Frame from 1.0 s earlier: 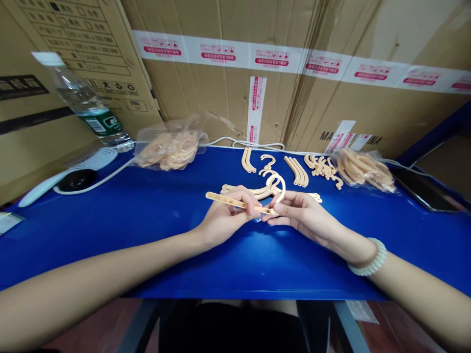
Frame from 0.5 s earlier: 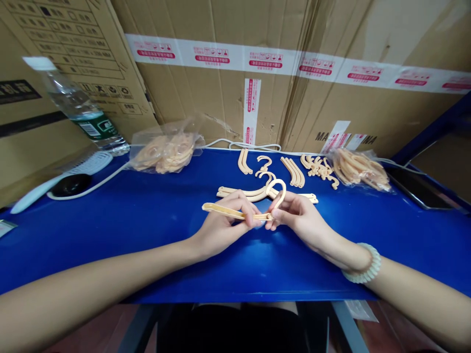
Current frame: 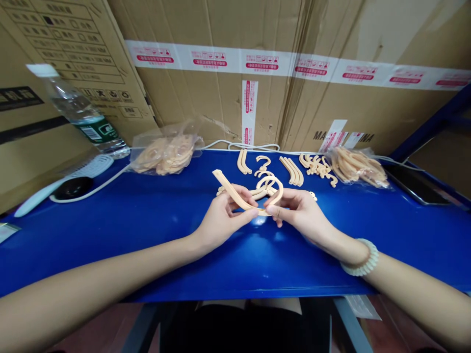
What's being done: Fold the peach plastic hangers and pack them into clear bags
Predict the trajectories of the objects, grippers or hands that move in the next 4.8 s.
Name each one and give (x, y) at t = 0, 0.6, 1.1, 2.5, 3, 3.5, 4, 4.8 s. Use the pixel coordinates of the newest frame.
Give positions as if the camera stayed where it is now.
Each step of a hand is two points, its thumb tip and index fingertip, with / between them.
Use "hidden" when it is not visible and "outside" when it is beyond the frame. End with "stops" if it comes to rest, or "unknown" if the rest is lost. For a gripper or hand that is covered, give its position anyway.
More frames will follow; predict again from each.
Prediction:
peach plastic hanger arm: (235, 195) (235, 192) (232, 191) (230, 194) (234, 190) (234, 191) (229, 186) (244, 204)
peach plastic hanger hook: (278, 190) (263, 186) (260, 185) hidden hidden (256, 193) (266, 182) (274, 179)
peach plastic hanger arm: (290, 171) (290, 170) (293, 169) (281, 186) (287, 191) (291, 194) (292, 190) (290, 206)
left hand: (260, 212)/(250, 199) (265, 212)/(252, 205) (261, 212)/(250, 204) (261, 215)/(254, 208) (260, 215)/(252, 204) (258, 216)/(249, 205) (256, 207)/(245, 199) (232, 201)/(224, 199)
right hand: (262, 212)/(265, 209) (292, 178)/(287, 177) (296, 165)/(293, 166) (266, 215)/(267, 203) (265, 222)/(269, 208) (262, 222)/(271, 211) (270, 213)/(272, 202) (308, 205)/(308, 204)

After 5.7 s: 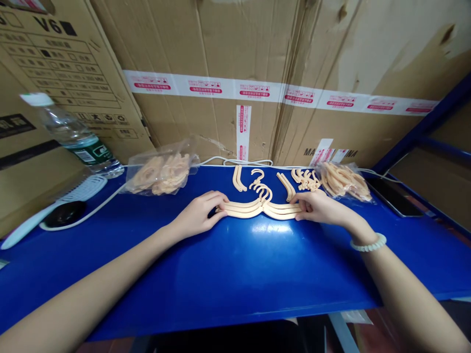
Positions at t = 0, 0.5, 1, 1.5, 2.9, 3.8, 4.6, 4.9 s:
peach plastic hanger arm: (235, 179) (235, 179) (235, 179) (235, 179) (235, 179) (237, 182) (239, 192) (251, 200)
peach plastic hanger hook: (258, 176) (258, 176) (258, 176) (258, 176) (258, 176) (258, 173) (274, 176) (270, 201)
left hand: (226, 211)/(224, 214) (225, 212)/(223, 212) (225, 210)/(224, 211) (223, 207)/(224, 209) (224, 208)/(228, 207) (233, 187)/(241, 187) (237, 196)/(248, 195) (253, 219)/(256, 220)
right hand: (295, 217)/(291, 208) (296, 215)/(293, 204) (304, 220)/(315, 218) (305, 219)/(315, 218) (304, 218)/(316, 218) (263, 174)/(257, 175) (281, 172)/(276, 173) (276, 195)/(268, 194)

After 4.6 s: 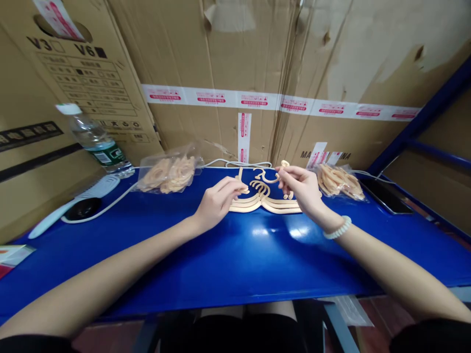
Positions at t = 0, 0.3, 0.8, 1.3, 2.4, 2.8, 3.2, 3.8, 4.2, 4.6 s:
peach plastic hanger arm: (240, 188) (251, 194) (233, 200) (230, 208) (236, 203) (240, 200) (239, 198) (236, 197) stops
peach plastic hanger hook: (272, 176) (267, 193) (268, 188) (263, 192) (265, 198) (259, 197) (255, 195) (250, 194) stops
peach plastic hanger arm: (283, 186) (283, 186) (283, 186) (283, 186) (283, 186) (283, 186) (282, 184) (275, 179) (259, 192) (275, 199)
left hand: (238, 190)/(248, 190) (252, 212)/(255, 212) (251, 214)/(245, 201) (250, 215)/(247, 213) (254, 218)/(247, 209) (259, 221)/(250, 214) (257, 218)/(248, 212) (255, 217)/(247, 210) (255, 216)/(250, 210) (254, 219)/(252, 213)
right hand: (277, 169)/(273, 171) (272, 189)/(266, 189) (262, 207)/(266, 202) (259, 207)/(256, 210) (255, 213)/(260, 218) (264, 201)/(260, 204) (285, 194)/(279, 196) (288, 177)/(284, 179) (268, 205)/(264, 192) (261, 212)/(261, 208)

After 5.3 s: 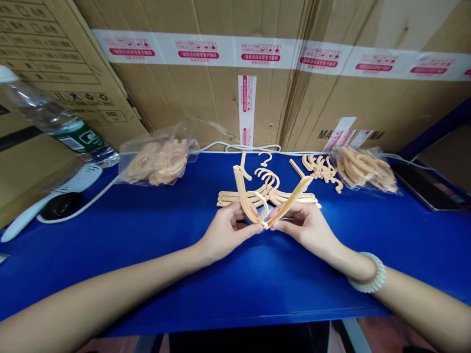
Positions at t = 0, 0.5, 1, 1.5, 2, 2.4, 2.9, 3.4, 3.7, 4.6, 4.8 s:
peach plastic hanger arm: (244, 200) (240, 201) (242, 207) (243, 199) (235, 187) (247, 213) stops
peach plastic hanger hook: (260, 203) (260, 202) (260, 200) (259, 199) (269, 167) (274, 188) (271, 187) stops
peach plastic hanger arm: (290, 201) (289, 196) (285, 204) (298, 200) (289, 196) (291, 214) (291, 210) (296, 212) stops
left hand: (265, 229)/(256, 216) (265, 227)/(258, 220) (263, 232)/(257, 221) (265, 221)/(256, 214) (229, 181)/(222, 176) (235, 209)/(227, 208) (236, 209)/(228, 211) (235, 208)/(226, 211) (226, 189)/(226, 191) stops
right hand: (268, 227)/(269, 219) (272, 220)/(272, 214) (266, 235)/(267, 226) (271, 220)/(276, 217) (298, 199)/(300, 197) (307, 214)/(311, 212) (312, 207)/(313, 208) (278, 228)/(280, 230) (270, 243)/(270, 244) stops

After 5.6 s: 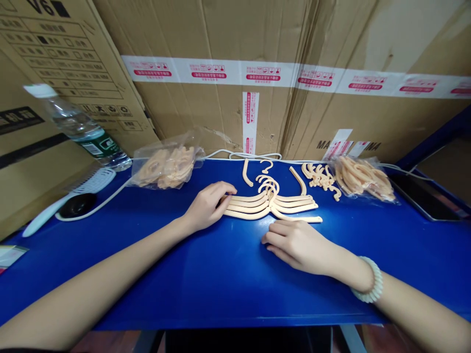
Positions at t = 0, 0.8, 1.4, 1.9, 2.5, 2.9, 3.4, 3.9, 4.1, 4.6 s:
peach plastic hanger arm: (245, 174) (245, 174) (247, 176) (248, 174) (253, 195) (238, 207) (234, 216) (237, 222) (237, 219) (239, 210)
peach plastic hanger hook: (267, 166) (267, 166) (266, 167) (273, 153) (279, 205) (287, 192) (278, 201) (279, 205) (280, 206) (279, 209)
left hand: (229, 197)/(236, 195) (227, 194)/(234, 193) (241, 184)/(250, 185) (248, 179)/(253, 183) (260, 215)/(252, 192) (261, 221)/(254, 219) (259, 221)/(253, 226) (261, 228)/(258, 234) (263, 229)/(259, 233) (264, 229)/(256, 209)
right hand: (269, 246)/(268, 248) (268, 246)/(266, 248) (271, 167)/(264, 168) (277, 157)/(273, 155) (283, 203)/(277, 200) (275, 212)/(281, 200) (271, 217)/(268, 215) (267, 222)/(271, 222) (266, 223)/(272, 224) (262, 225)/(271, 229)

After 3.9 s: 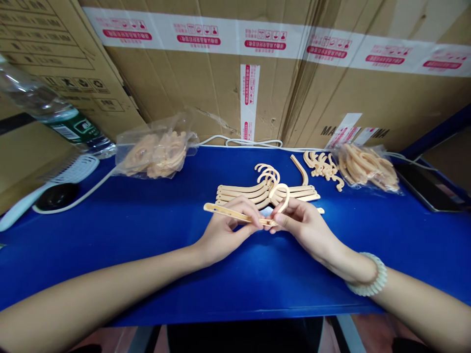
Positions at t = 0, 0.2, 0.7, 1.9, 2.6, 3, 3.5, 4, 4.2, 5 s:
peach plastic hanger arm: (300, 198) (300, 198) (300, 198) (300, 198) (300, 198) (300, 198) (300, 198) (300, 198) (300, 198) (289, 202)
peach plastic hanger arm: (299, 211) (299, 211) (299, 211) (299, 211) (299, 211) (299, 211) (299, 211) (299, 211) (299, 211) (289, 209)
peach plastic hanger arm: (235, 215) (236, 212) (238, 202) (233, 197) (231, 196) (237, 203) (241, 202) (223, 183) (226, 185) (247, 189)
peach plastic hanger hook: (283, 198) (284, 198) (283, 203) (264, 189) hidden hidden (261, 204) (270, 159) (271, 160) (272, 171)
peach plastic hanger arm: (302, 170) (302, 170) (302, 170) (311, 160) (294, 185) (286, 190) (286, 199) (308, 190) (300, 193) (290, 189)
left hand: (263, 222)/(259, 228) (264, 223)/(260, 227) (265, 223)/(257, 201) (263, 216)/(250, 201) (263, 218)/(250, 197) (265, 228)/(258, 208) (265, 229)/(258, 220) (239, 188)/(231, 185) (230, 184)/(224, 180) (236, 206)/(229, 210)
right hand: (270, 216)/(273, 216) (268, 217)/(274, 218) (264, 220)/(274, 223) (320, 160)/(317, 157) (277, 209)/(280, 196) (271, 219)/(269, 216) (267, 228)/(273, 221) (300, 201)/(301, 194) (307, 198)/(307, 196) (309, 204)/(309, 209)

